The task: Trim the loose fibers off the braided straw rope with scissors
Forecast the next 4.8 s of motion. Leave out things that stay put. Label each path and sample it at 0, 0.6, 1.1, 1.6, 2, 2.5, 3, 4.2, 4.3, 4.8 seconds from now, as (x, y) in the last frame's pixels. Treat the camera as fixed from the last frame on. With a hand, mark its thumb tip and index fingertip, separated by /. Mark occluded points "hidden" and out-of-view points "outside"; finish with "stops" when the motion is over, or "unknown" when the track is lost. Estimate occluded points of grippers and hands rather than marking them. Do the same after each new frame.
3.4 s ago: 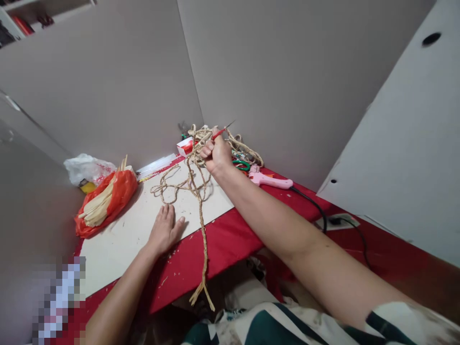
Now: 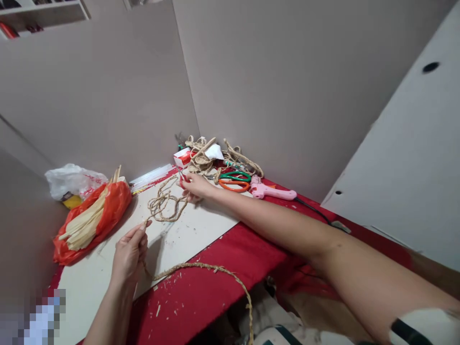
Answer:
braided straw rope: (153, 216) (158, 220) (162, 220) (161, 219) (159, 219) (158, 221) (161, 218) (179, 221) (179, 220) (181, 217)
small red-handled scissors: (181, 175) (170, 229) (173, 231) (173, 232) (172, 232) (171, 233) (179, 209) (189, 187) (190, 185) (195, 180)
left hand: (148, 225)/(151, 222) (155, 229)/(152, 229) (158, 234)/(154, 231) (156, 237)/(155, 231) (155, 238)/(154, 231) (155, 239)/(152, 233) (152, 227)/(150, 228) (177, 237)/(178, 231) (178, 237)/(178, 230) (176, 238)/(177, 234)
right hand: (172, 183)/(181, 184) (177, 239)/(184, 229) (179, 242)/(190, 239) (180, 244)/(190, 240) (180, 242)/(188, 239) (181, 244)/(190, 242) (170, 216)/(181, 224) (183, 189)/(182, 203) (185, 187)/(183, 200) (187, 180)/(186, 193)

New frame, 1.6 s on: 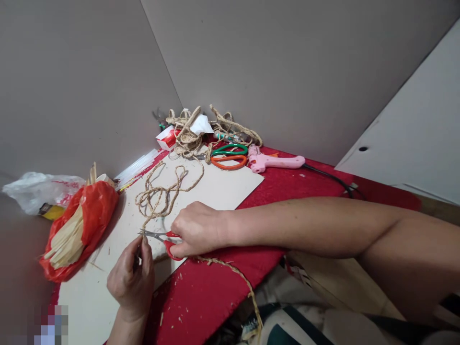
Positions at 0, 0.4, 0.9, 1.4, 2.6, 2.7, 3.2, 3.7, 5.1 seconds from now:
braided straw rope: (147, 222) (144, 224) (144, 225) (142, 227) (163, 226) (164, 225) (165, 221) (147, 225) (160, 229)
small red-handled scissors: (162, 237) (161, 237) (159, 239) (162, 211) (167, 183) (168, 180) (174, 172) (168, 202) (161, 194)
left hand: (145, 245)/(142, 238) (143, 246)/(140, 239) (144, 247)/(138, 242) (133, 239)/(132, 239) (165, 244)/(169, 233) (166, 244)/(168, 232) (164, 246)/(167, 240) (150, 240)/(151, 230) (161, 253)/(164, 245)
right hand: (171, 251)/(184, 239) (172, 247)/(182, 238) (172, 250)/(184, 244) (149, 225)/(168, 227) (158, 188)/(163, 204) (160, 184)/(163, 200) (162, 175)/(166, 190) (162, 211)/(181, 214) (153, 210)/(173, 212)

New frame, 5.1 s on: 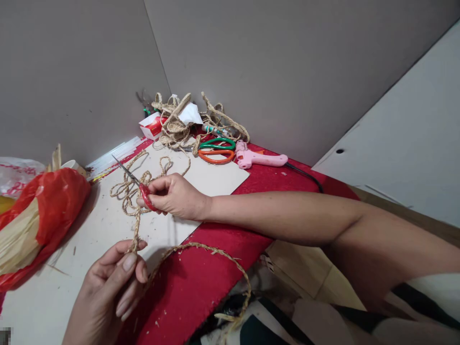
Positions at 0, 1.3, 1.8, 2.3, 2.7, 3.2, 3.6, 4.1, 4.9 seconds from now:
braided straw rope: (137, 227) (110, 221) (110, 221) (113, 221) (103, 223) stops
small red-handled scissors: (140, 186) (141, 230) (141, 231) (141, 232) (138, 226) (138, 230) (139, 231) (138, 227) (139, 233)
left hand: (137, 255)/(141, 244) (122, 244)/(117, 237) (120, 243)/(118, 235) (123, 243)/(119, 238) (112, 243)/(110, 236) (105, 250)/(104, 234) (106, 252)/(111, 235) (107, 254)/(106, 234) (109, 251)/(113, 226)
right hand: (128, 205)/(154, 207) (155, 238)/(167, 225) (156, 238)/(164, 221) (156, 239)/(170, 229) (154, 232)/(168, 224) (157, 236)/(171, 226) (155, 238)/(168, 227) (153, 237)/(168, 226) (154, 244)/(167, 231)

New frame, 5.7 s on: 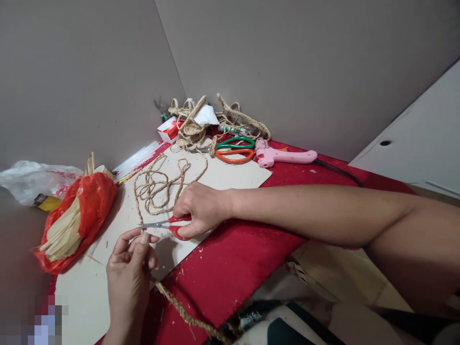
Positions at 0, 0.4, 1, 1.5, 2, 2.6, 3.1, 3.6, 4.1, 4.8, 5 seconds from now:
braided straw rope: (140, 217) (143, 217) (138, 216) (138, 216) (138, 229) (140, 230) (142, 230) (141, 230) (142, 230) (144, 220) (146, 220)
left hand: (146, 236)/(141, 233) (146, 236)/(144, 234) (141, 235)/(141, 228) (139, 240)/(140, 227) (139, 241)/(140, 226) (138, 244)/(142, 225) (140, 242)/(144, 224) (140, 242)/(145, 222) (140, 238)/(144, 223) (148, 238)/(145, 233) (151, 238)/(147, 232)
right hand: (177, 231)/(189, 223) (176, 232)/(184, 220) (177, 223)/(190, 220) (177, 229)/(186, 220) (176, 227)/(187, 219) (178, 224)/(189, 217) (180, 223)/(189, 218) (180, 225)/(188, 216) (179, 222)/(188, 215) (180, 232)/(184, 215) (180, 231)/(186, 215)

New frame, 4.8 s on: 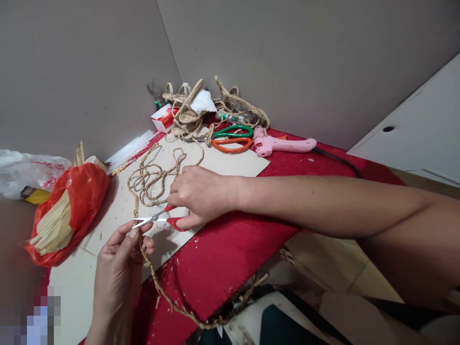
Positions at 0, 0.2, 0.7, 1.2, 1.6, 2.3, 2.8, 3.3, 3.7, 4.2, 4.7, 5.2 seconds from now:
braided straw rope: (137, 212) (139, 212) (140, 213) (140, 222) (142, 219) (156, 216) (148, 212) (138, 217) (140, 214) (148, 217) (165, 226) (164, 218)
small red-handled scissors: (158, 218) (160, 217) (162, 217) (163, 214) (156, 197) (158, 176) (159, 173) (161, 206) (165, 201) (163, 204) (156, 199) (158, 182)
left hand: (141, 229)/(139, 225) (144, 229)/(141, 224) (146, 234)/(141, 224) (143, 234)/(141, 224) (147, 236)/(139, 226) (156, 235)/(156, 230) (139, 228)/(142, 224) (129, 234)/(125, 225) (130, 233)/(126, 225) (142, 230)/(137, 229) (162, 232)/(164, 216) (166, 237)/(164, 225)
right hand: (175, 223)/(179, 206) (175, 222)/(182, 206) (178, 223)/(186, 207) (178, 218)/(188, 213) (161, 217)/(182, 213) (151, 198)/(163, 205) (153, 194)/(162, 203) (175, 215)/(185, 200) (178, 204)/(186, 199) (179, 212)/(189, 202) (169, 210)/(174, 207) (155, 202)/(158, 207)

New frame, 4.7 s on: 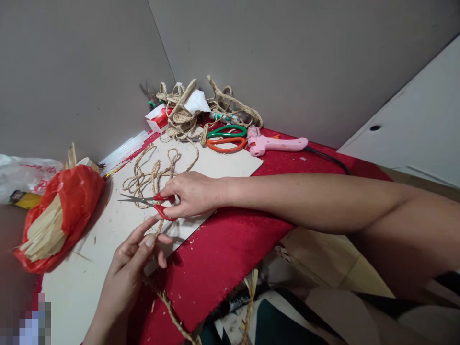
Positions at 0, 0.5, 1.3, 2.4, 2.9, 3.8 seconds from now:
braided straw rope: (159, 228) (157, 221) (128, 215) (127, 215) (129, 214) (129, 220)
small red-handled scissors: (149, 201) (150, 185) (152, 221) (152, 220) (153, 218) (152, 208)
left hand: (156, 235)/(158, 219) (160, 240)/(159, 228) (133, 235)/(136, 241) (133, 235)/(128, 228) stops
right hand: (163, 212)/(169, 209) (147, 206)/(151, 210) (166, 228)/(173, 209) (166, 228)/(175, 212) (166, 223)/(174, 212) (164, 215)/(173, 207)

